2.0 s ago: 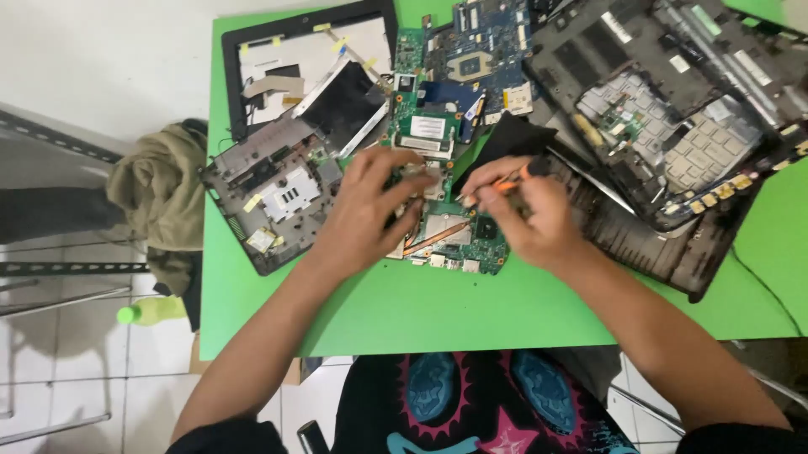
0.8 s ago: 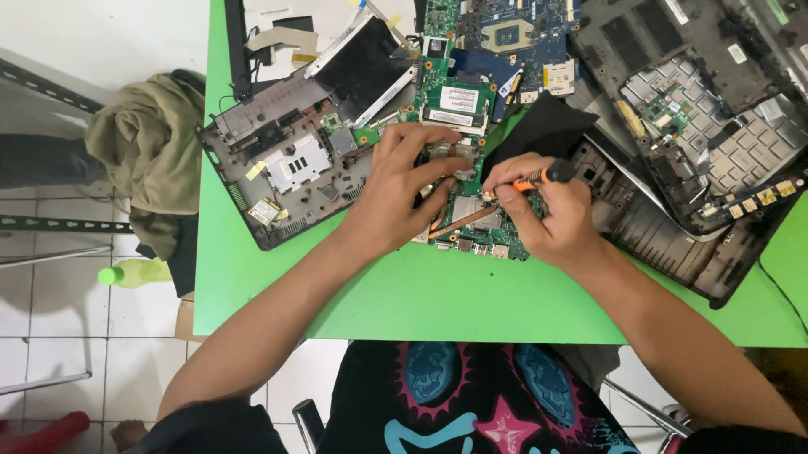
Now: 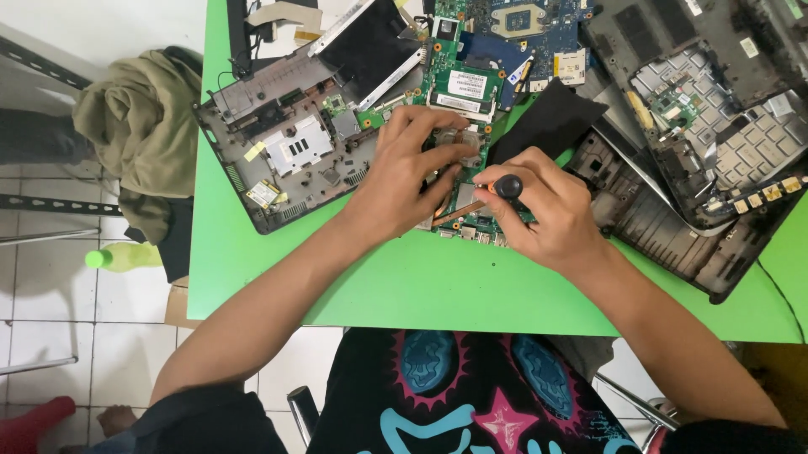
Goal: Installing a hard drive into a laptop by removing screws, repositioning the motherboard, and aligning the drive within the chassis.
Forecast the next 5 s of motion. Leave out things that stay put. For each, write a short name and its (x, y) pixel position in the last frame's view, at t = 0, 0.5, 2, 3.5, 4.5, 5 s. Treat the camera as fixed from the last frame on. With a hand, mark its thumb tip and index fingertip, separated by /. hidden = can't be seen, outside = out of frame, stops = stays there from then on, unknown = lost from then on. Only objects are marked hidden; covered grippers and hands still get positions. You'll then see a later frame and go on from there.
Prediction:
green motherboard with fan: (456, 154) (456, 159) (441, 210) (436, 228) (422, 250) (412, 248)
orange and black screwdriver: (497, 188) (507, 173) (504, 227) (499, 230) (520, 194) (542, 189)
left hand: (456, 165)/(474, 156) (500, 186)/(522, 149) (415, 154)/(383, 157) (522, 224)/(543, 206) (458, 261)/(488, 185) (461, 263)/(439, 221)
right hand: (485, 188)/(480, 175) (492, 181)/(491, 171) (484, 236)/(480, 228) (491, 237)/(488, 223) (517, 199)/(505, 202) (540, 190)/(523, 188)

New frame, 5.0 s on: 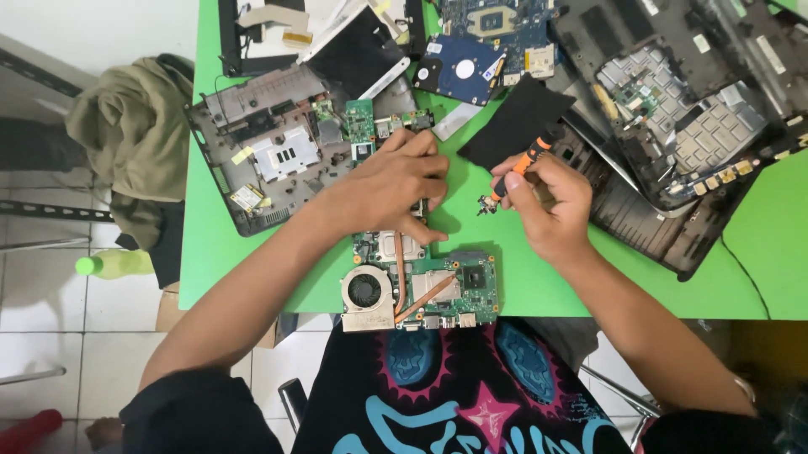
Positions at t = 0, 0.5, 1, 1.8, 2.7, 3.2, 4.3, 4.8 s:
green motherboard with fan: (396, 235) (402, 170) (406, 157) (407, 161) (401, 159) (395, 155) (388, 157) (387, 160)
orange and black screwdriver: (515, 173) (590, 142) (530, 150) (509, 169) (511, 182) (506, 178) (479, 174) (487, 167)
left hand: (443, 247)/(421, 209) (449, 155)/(417, 135) (450, 175)/(449, 166) (455, 168)/(449, 162) (505, 191)/(523, 167) (496, 187)/(520, 172) (488, 198)/(472, 180) (486, 188)/(488, 176)
right hand: (513, 173)/(498, 174) (577, 148)/(554, 144) (515, 162)/(514, 147) (493, 179)/(494, 165) (539, 171)/(500, 187) (527, 163)/(505, 123) (490, 161)/(469, 122) (505, 147)/(478, 119)

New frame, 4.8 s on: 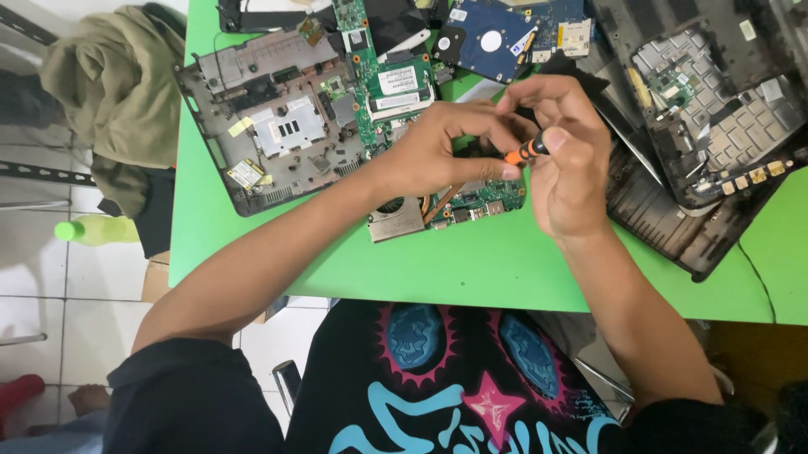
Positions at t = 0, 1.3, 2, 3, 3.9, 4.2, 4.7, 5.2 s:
orange and black screwdriver: (521, 153) (534, 136) (523, 136) (515, 149) (514, 148) (524, 144) (519, 132) (533, 121)
left hand: (518, 176)/(521, 163) (522, 159)/(542, 150) (520, 167)/(526, 143) (534, 186)/(530, 150) (520, 188)/(519, 153) (520, 177)/(533, 148) (525, 174)/(512, 145) (476, 112)/(459, 116)
right hand: (548, 133)/(515, 98) (561, 108)/(516, 94) (549, 109)/(513, 112) (534, 128)/(507, 121) (534, 126)/(509, 85) (548, 118)/(519, 83) (512, 139)/(496, 122) (531, 113)/(539, 83)

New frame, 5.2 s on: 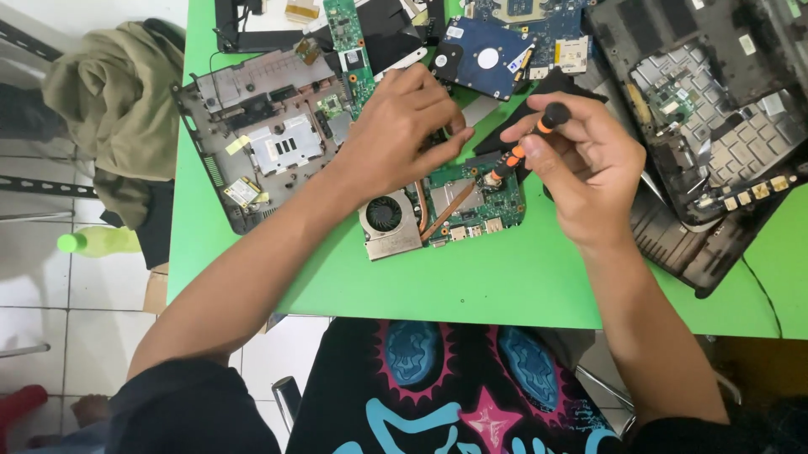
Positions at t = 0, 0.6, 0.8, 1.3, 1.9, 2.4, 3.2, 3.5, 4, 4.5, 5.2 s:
green motherboard with fan: (399, 154) (408, 157) (410, 156) (415, 155) (411, 156) (415, 158) (408, 167) (411, 177) stops
orange and black screwdriver: (528, 144) (586, 128) (587, 132) (583, 133) (590, 132) (588, 137) (571, 141) (566, 146) (558, 150) stops
left hand: (472, 133)/(454, 136) (488, 200)/(480, 193) (488, 194)/(480, 195) (480, 191)/(486, 189) (466, 149)/(480, 140) (417, 114)/(386, 55) (408, 153)/(394, 139) (393, 164)/(386, 141) (362, 166)/(364, 148) (342, 83)/(351, 80) (347, 111)/(338, 75)
right hand: (526, 136)/(534, 105) (604, 106)/(614, 89) (605, 111)/(615, 96) (603, 118)/(612, 106) (615, 118)/(627, 114) (615, 110)/(619, 105) (593, 116)/(599, 108) (587, 116)/(591, 109) (573, 121)/(578, 113) (572, 121)/(573, 112) (574, 121)/(571, 113)

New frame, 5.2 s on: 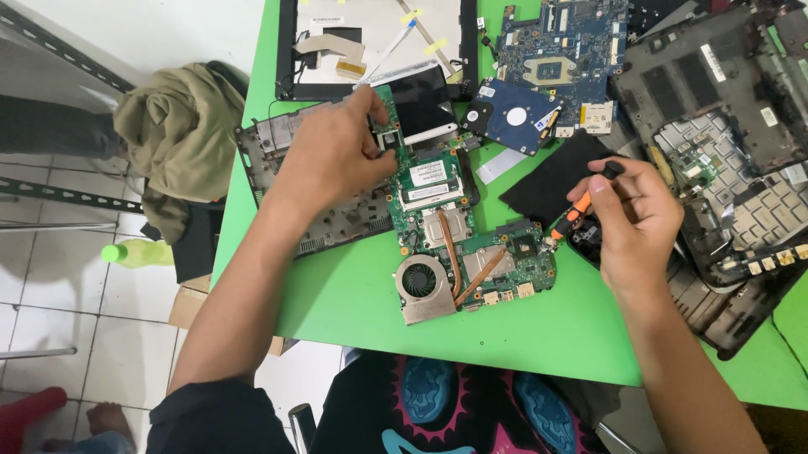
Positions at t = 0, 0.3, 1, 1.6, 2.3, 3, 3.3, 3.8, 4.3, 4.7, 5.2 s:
green motherboard with fan: (442, 224) (448, 216) (461, 205) (461, 205) (461, 205) (449, 194) (440, 182) (454, 203) (460, 206) stops
orange and black screwdriver: (582, 204) (584, 209) (585, 208) (584, 210) (582, 210) (596, 211) (559, 235) (559, 260) (559, 260) (560, 268) (565, 259)
black cloth: (557, 177) (557, 177) (557, 177) (557, 177) (557, 177) (557, 177) (557, 177) (557, 177) (547, 180) (637, 186) (676, 168)
black foil drive caddy with metal rails: (420, 101) (420, 101) (407, 83) (405, 89) (401, 91) (407, 90) stops
left hand: (386, 157)/(381, 126) (398, 136)/(375, 93) (415, 125)/(403, 95) (394, 96)/(388, 94) (384, 94)/(380, 79) (395, 128)/(393, 143) (388, 118)/(383, 128) (419, 138)/(399, 152) (469, 192)/(495, 175) (546, 243)/(577, 235) (548, 235)/(548, 229)
right hand: (596, 178)/(594, 170) (601, 177)/(595, 169) (596, 177)/(591, 169) (595, 179)/(588, 170) (594, 180)/(587, 171) (614, 172)/(608, 186) (555, 212)/(562, 189) (558, 199)/(553, 185) (572, 172)/(578, 163) (678, 171)/(656, 135) (697, 157)/(716, 139)

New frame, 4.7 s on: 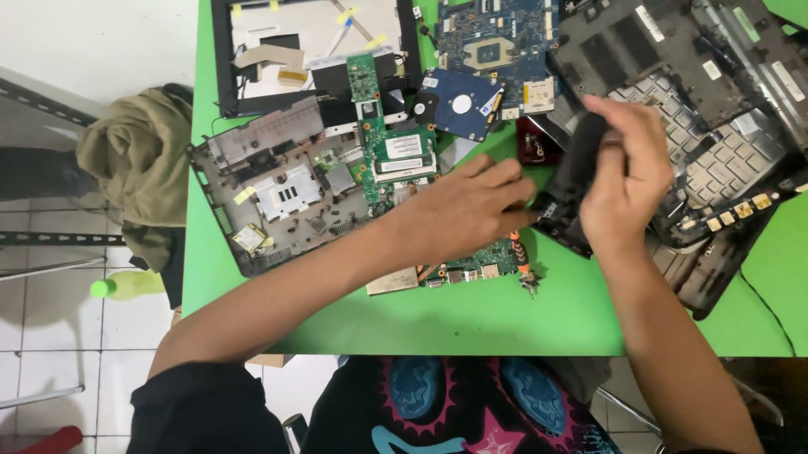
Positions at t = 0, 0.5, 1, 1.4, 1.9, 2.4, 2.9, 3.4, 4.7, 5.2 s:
green motherboard with fan: (414, 202) (414, 202) (414, 202) (414, 202) (397, 203) stops
orange and black screwdriver: (519, 250) (521, 241) (492, 160) (504, 176) (472, 175) stops
black cloth: (581, 158) (618, 134) (636, 138) (573, 171) (469, 242) (495, 221) (465, 230) (448, 242) (445, 240) (445, 247)
left hand: (503, 226)/(532, 214) (503, 218)/(503, 212) (475, 134)/(461, 136) (482, 205)/(486, 180) (438, 187)/(423, 185) (439, 188)/(430, 179) (440, 185)/(426, 180) (441, 183)/(429, 175) (439, 180)/(422, 182) (441, 188)/(429, 179)
right hand: (615, 138)/(588, 105) (631, 122)/(646, 101) (627, 119)/(636, 116) (550, 153)/(553, 139) (450, 242)/(453, 224) (479, 216)/(486, 199) (462, 229)/(449, 211) (443, 237)/(424, 237) (432, 243)/(428, 234) (432, 248)/(430, 240)

